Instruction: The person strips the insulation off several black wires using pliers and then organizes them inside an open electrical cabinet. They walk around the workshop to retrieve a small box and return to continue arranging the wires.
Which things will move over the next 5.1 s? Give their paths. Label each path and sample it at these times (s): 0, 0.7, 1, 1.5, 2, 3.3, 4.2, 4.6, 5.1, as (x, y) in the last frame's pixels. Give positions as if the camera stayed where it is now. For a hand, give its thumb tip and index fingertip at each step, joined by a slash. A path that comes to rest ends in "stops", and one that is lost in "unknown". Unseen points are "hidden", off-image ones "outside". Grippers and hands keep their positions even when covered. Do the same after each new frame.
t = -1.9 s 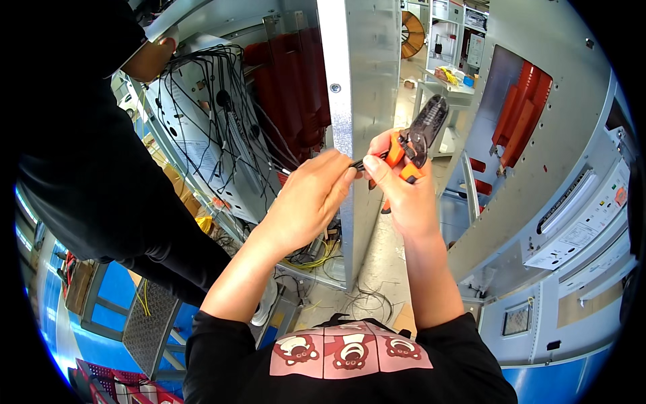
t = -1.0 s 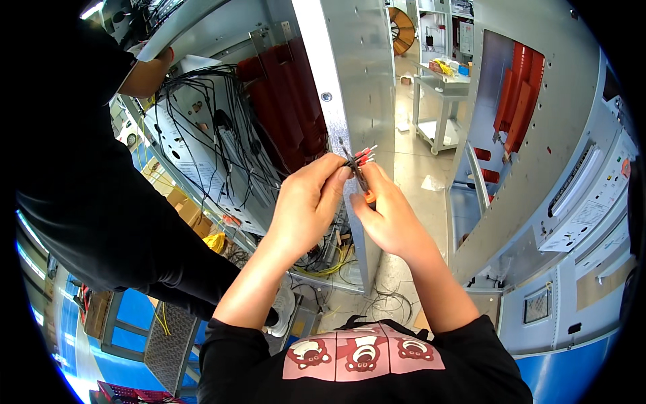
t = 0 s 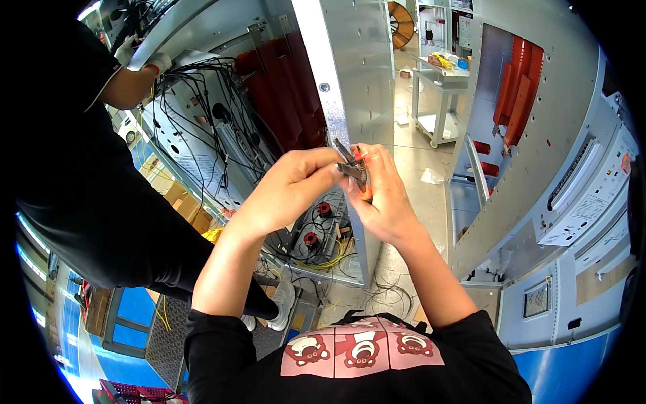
orange-handled wire stripping pliers: (357, 171) (383, 174) (392, 163) (384, 171) (368, 192) (325, 227) (329, 210) (336, 214) (338, 196)
first bunch of black wires: (340, 165) (338, 165) (351, 173) (327, 188) (329, 198) hidden hidden hidden hidden
second bunch of black wires: hidden hidden hidden hidden (251, 203) (288, 228) (310, 228) (294, 196) (297, 199)
left hand: (337, 174)/(345, 181) (335, 167)/(339, 174) (350, 183)/(352, 133) (266, 206)/(251, 188) (260, 203)/(261, 206) (271, 236)/(260, 226) (300, 233)/(304, 221) (292, 198)/(293, 202) (290, 200)/(289, 204)
right hand: (351, 185)/(358, 153) (361, 177)/(363, 175) (359, 173)/(365, 151) (354, 180)/(361, 168) (348, 205)/(350, 194) (313, 241)/(312, 238) (317, 229)/(316, 226) (326, 231)/(324, 211) (315, 203)/(313, 200)

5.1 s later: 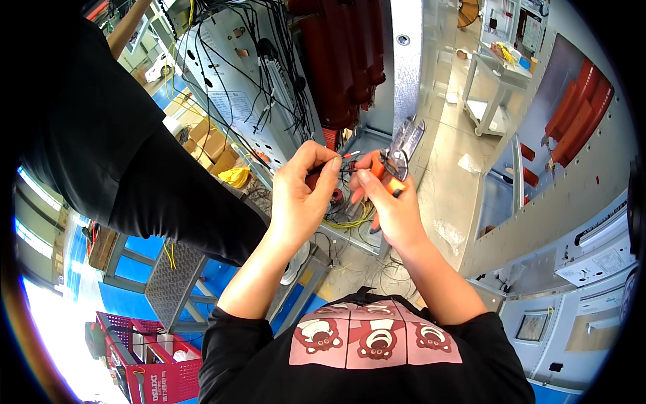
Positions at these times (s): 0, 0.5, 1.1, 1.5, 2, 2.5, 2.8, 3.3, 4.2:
orange-handled wire stripping pliers: (392, 170) (390, 161) (365, 173) (379, 182) (417, 234) (413, 256) (419, 271) (406, 219) (362, 228)
second bunch of black wires: (343, 162) (349, 160) (355, 157) (371, 167) (286, 174) hidden hidden hidden hidden
third bunch of black wires: hidden hidden hidden hidden hidden hidden (315, 148) (349, 181) (333, 217)
left hand: (336, 162)/(334, 166) (345, 162)/(341, 165) (351, 162)/(343, 164) (367, 172)/(357, 176) (342, 189)/(338, 185) (308, 174)/(302, 164) (325, 157)/(314, 153) (359, 183)/(362, 185) (346, 225)/(344, 224)
right hand: (363, 171)/(360, 166) (362, 168)/(358, 152) (355, 185)/(358, 152) (365, 191)/(373, 178) (395, 229)/(403, 222) (395, 258)/(401, 247) (404, 272)/(411, 263) (389, 225)/(395, 221) (349, 236)/(350, 240)

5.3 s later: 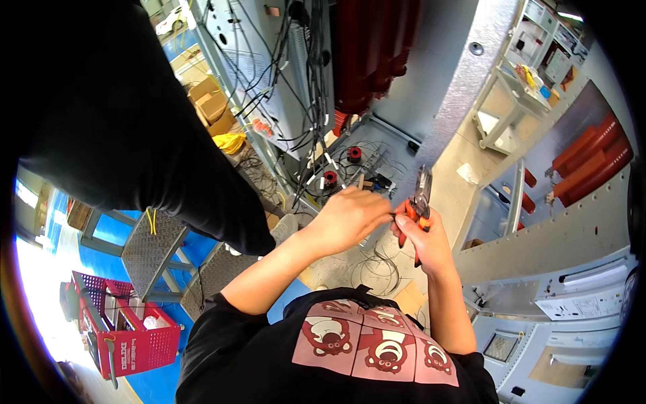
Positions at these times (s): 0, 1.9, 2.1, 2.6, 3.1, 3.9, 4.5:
orange-handled wire stripping pliers: (418, 210) (429, 206) (428, 215) (426, 223) (426, 259) (402, 277) (366, 286)
third bunch of black wires: (390, 213) (423, 195) (427, 204) (419, 214) (356, 168) hidden hidden
left hand: (383, 219)/(379, 212) (430, 209)/(423, 218) (437, 220)/(429, 228) (417, 233)/(413, 239) (401, 213)/(394, 213) (383, 278)/(385, 278) (351, 296)/(348, 300)
right hand: (397, 218)/(396, 214) (422, 227)/(434, 213) (418, 231)/(430, 219) (422, 235)/(439, 208) (431, 247)/(420, 245) (397, 281)/(387, 272) (375, 298)/(371, 303)

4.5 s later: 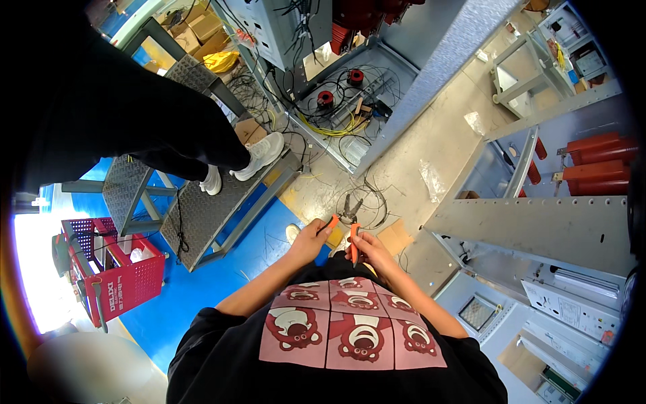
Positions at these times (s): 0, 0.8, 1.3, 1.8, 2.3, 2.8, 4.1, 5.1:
orange-handled wire stripping pliers: (347, 220) (251, 234) (214, 259) (149, 274) (109, 293) (76, 289) hidden (83, 282)
left hand: (329, 229)/(325, 233) (252, 244)/(256, 249) (224, 268)/(230, 265) (161, 284)/(166, 277) (117, 305)/(117, 300) (81, 291)/(75, 288) (174, 304)/(174, 299) (146, 249)/(150, 250)
right hand: (355, 236)/(350, 241) (278, 236)/(278, 230) (235, 246)/(242, 246) (158, 265)/(165, 268) (141, 268)/(148, 270) (144, 269)/(147, 268) (191, 300)/(195, 296) (140, 261)/(142, 258)

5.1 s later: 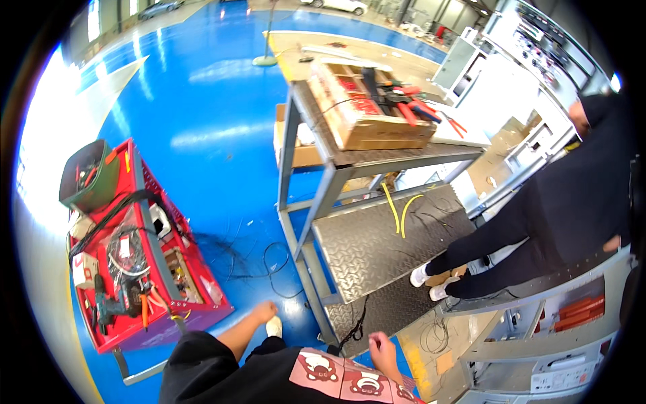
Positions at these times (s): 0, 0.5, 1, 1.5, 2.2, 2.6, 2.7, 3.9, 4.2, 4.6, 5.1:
left hand: (278, 309)/(275, 311) (286, 308)/(283, 306) (266, 260)/(264, 263) (220, 240)/(221, 246) (216, 240)/(217, 244) (220, 231)/(219, 234) (227, 220)/(225, 222) (239, 219)/(235, 221) (200, 213)/(197, 216) (176, 224)/(174, 227) (187, 191)/(185, 195)
right hand: (372, 340)/(372, 337) (356, 302)/(357, 293) (346, 292)/(352, 276) (330, 302)/(361, 292) (321, 291)/(358, 290) (312, 281)/(345, 274) (311, 278)/(340, 272) (313, 289)/(339, 275) (302, 284)/(330, 275) (262, 183)/(267, 181) (254, 143)/(255, 147)

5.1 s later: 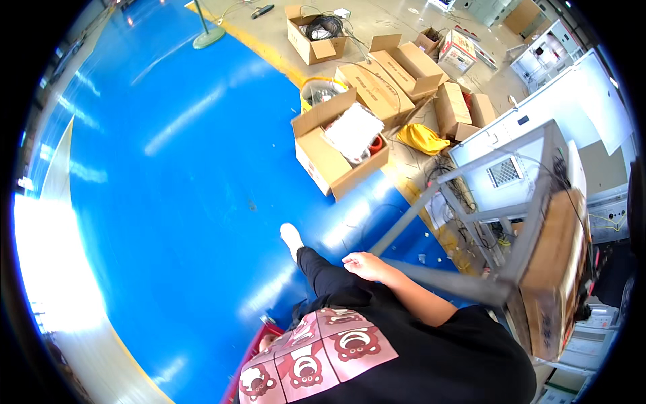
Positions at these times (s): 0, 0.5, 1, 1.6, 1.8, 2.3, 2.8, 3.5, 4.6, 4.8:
left hand: (276, 333)/(273, 334) (191, 248)/(193, 251) (169, 164)/(171, 168) (197, 48)/(197, 51) (192, 52)/(191, 56) (224, 2)/(222, 4) outside outside outside outside
right hand: (346, 266)/(345, 261) (320, 185)/(320, 187) (284, 139)/(288, 143) (277, 73)/(280, 77) (276, 24)/(276, 27) (269, 16)/(271, 20) outside outside (333, 17)/(330, 24) (341, 11)/(340, 15)

